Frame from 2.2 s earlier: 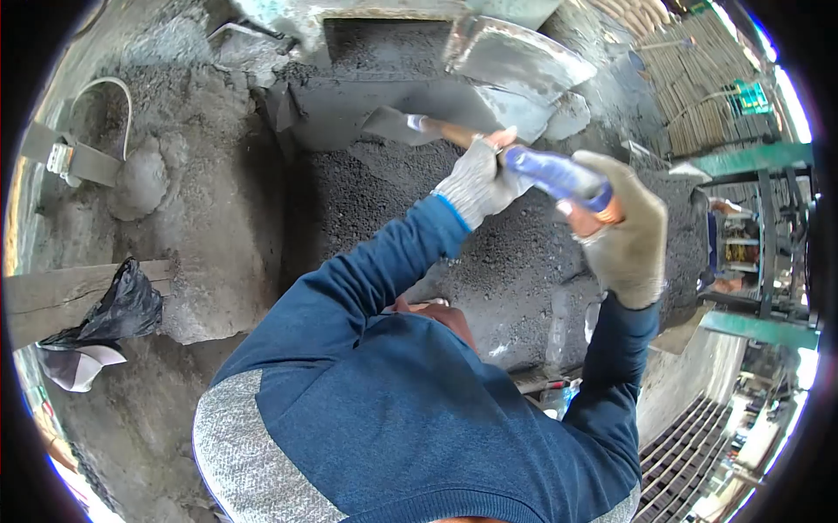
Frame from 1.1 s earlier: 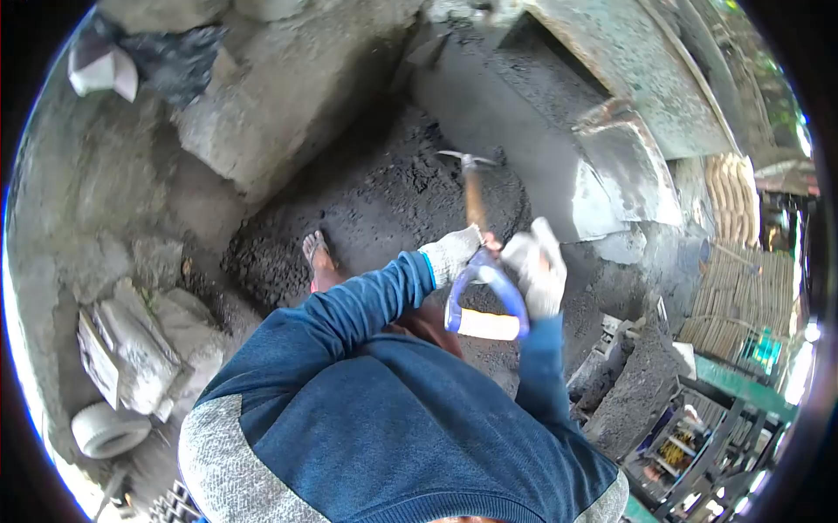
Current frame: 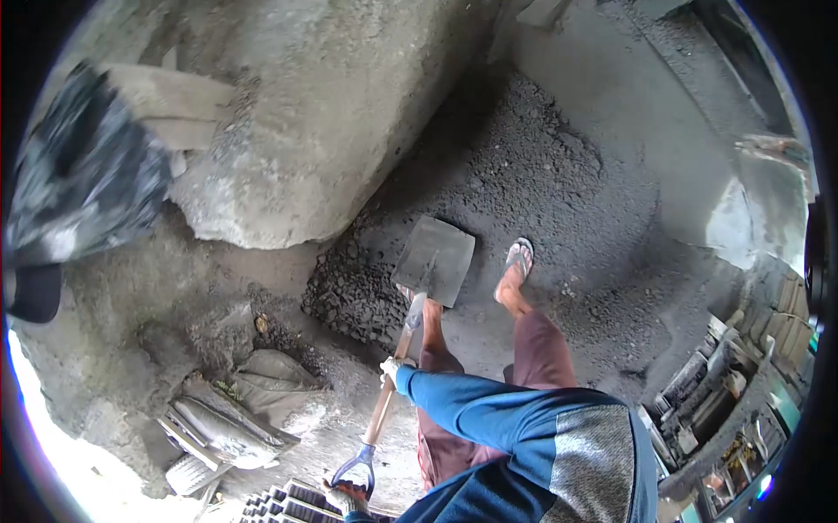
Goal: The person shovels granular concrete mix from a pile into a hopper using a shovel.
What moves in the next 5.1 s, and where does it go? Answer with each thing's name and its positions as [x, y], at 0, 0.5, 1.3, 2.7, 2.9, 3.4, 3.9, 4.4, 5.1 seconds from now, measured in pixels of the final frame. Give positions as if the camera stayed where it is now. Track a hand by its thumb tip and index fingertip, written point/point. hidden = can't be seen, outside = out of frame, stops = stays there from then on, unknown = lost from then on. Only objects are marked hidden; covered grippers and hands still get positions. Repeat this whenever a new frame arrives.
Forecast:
shovel with wooden shaft and blue grip: [399, 356] [479, 243] [739, 453] [529, 300] [600, 338] hidden [709, 503] [715, 431] [590, 134]
left hand: [319, 481]/[338, 475] [362, 338]/[378, 356] [695, 501]/[697, 482] [392, 359]/[397, 374] [416, 364]/[428, 387] unknown
right hand: [384, 358]/[381, 361] [462, 231]/[464, 232] [755, 425]/[752, 424] [521, 288]/[520, 290] [593, 326]/[596, 326] unknown

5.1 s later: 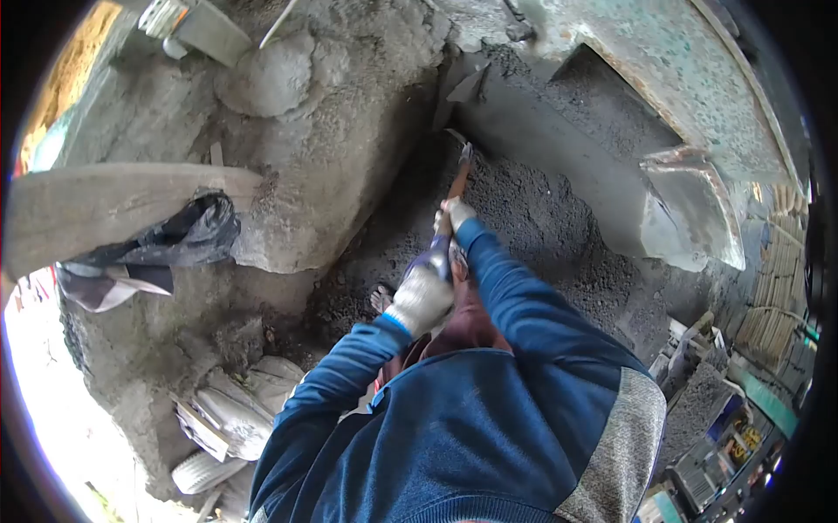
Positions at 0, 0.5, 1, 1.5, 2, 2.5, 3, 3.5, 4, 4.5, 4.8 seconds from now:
shovel with wooden shaft and blue grip: [453, 200] [388, 254] [387, 255] [406, 249] [590, 369] [433, 289] [427, 240] [486, 276] [612, 444] [437, 310] [397, 303]
left hand: [457, 288]/[449, 259] [327, 351]/[329, 346] [328, 336]/[336, 337] [313, 313]/[324, 323] [484, 322]/[477, 334] [321, 344]/[333, 351] [359, 313]/[366, 314] [354, 308]/[363, 327] [520, 453]/[519, 443] [318, 345]/[323, 362] [310, 367]/[321, 371]
right hand: [444, 201]/[442, 206] [394, 237]/[395, 244] [382, 250]/[378, 260] [398, 245]/[399, 248] [625, 357]/[616, 356] [420, 288]/[418, 289] [419, 239]/[418, 241] [466, 272]/[470, 274] [638, 417]/[638, 413] [426, 299]/[425, 302] [386, 298]/[383, 302]

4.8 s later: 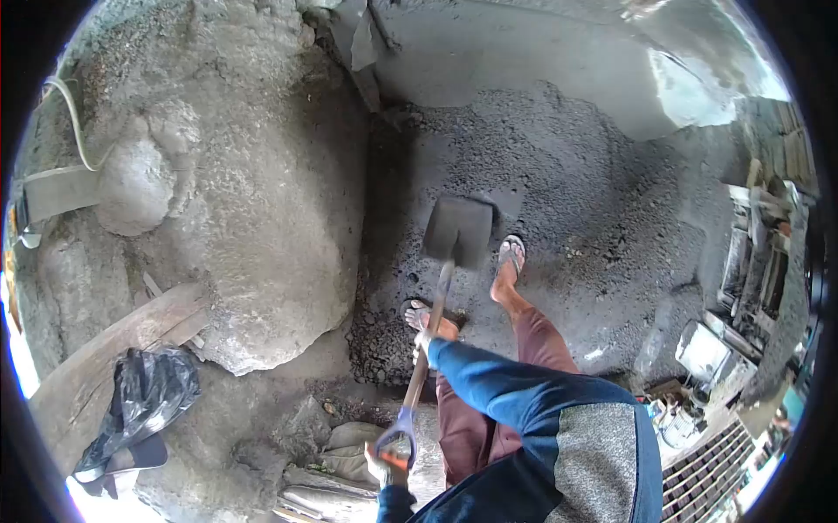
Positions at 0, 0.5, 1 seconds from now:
shovel with wooden shaft and blue grip: [431, 329] [471, 270] [709, 291]
left hand: [366, 445]/[381, 442] [379, 385]/[397, 393] [462, 360]/[476, 381]
right hand: [416, 327]/[415, 334] [460, 266]/[459, 272] [705, 276]/[702, 287]

